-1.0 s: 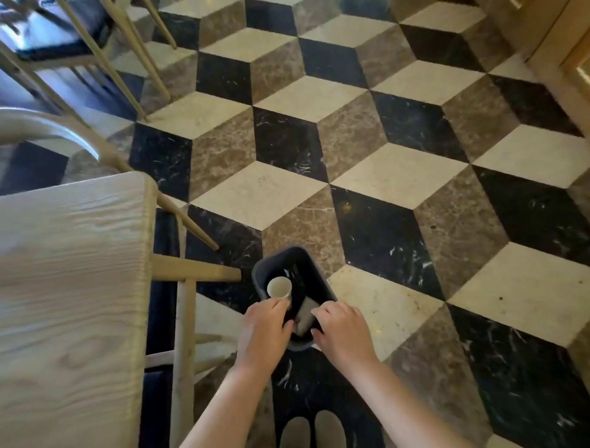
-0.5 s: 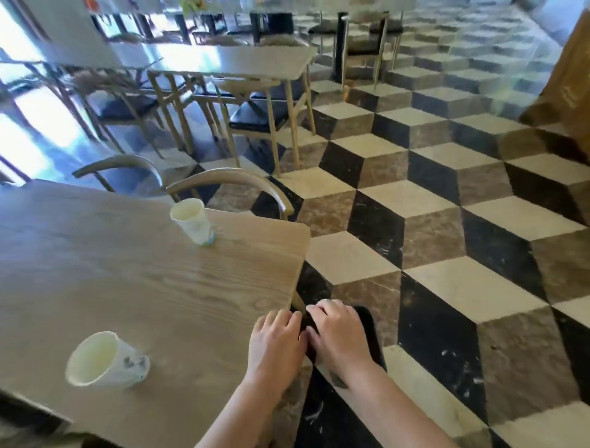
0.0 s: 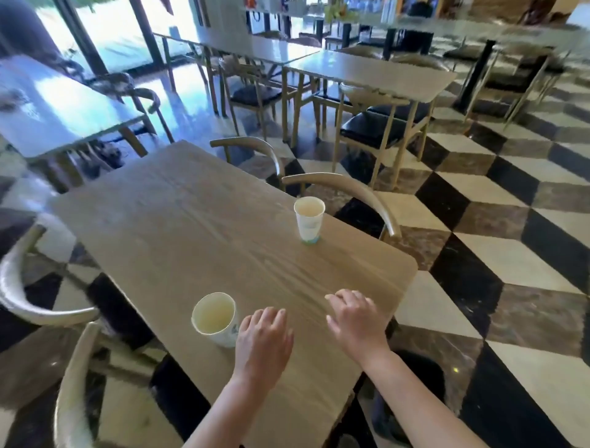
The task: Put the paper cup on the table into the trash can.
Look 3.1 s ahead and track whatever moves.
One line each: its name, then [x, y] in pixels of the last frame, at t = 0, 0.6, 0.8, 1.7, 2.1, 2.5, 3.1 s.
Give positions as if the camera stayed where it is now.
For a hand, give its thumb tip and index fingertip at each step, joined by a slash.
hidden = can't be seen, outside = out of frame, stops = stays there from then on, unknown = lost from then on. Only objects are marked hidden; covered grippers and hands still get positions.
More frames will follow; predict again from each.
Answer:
white paper cup with dark print: [217, 320] [215, 317] [217, 319] [348, 297] [444, 315] [470, 333] [421, 373]
white paper cup with green print: [310, 219] [311, 214] [311, 215] [415, 286] [514, 339] [524, 360] [456, 396]
left hand: [290, 338]/[284, 322] [240, 335]/[226, 316] [236, 347]/[232, 340] [341, 325]/[348, 319] [437, 345]/[451, 338] [468, 357]/[478, 354] [424, 382]/[425, 381]
right hand: [332, 332]/[332, 310] [318, 238]/[312, 219] [318, 228]/[316, 223] [424, 315]/[425, 313] [522, 373]/[522, 371] [540, 398]/[539, 391] [448, 408]/[455, 407]

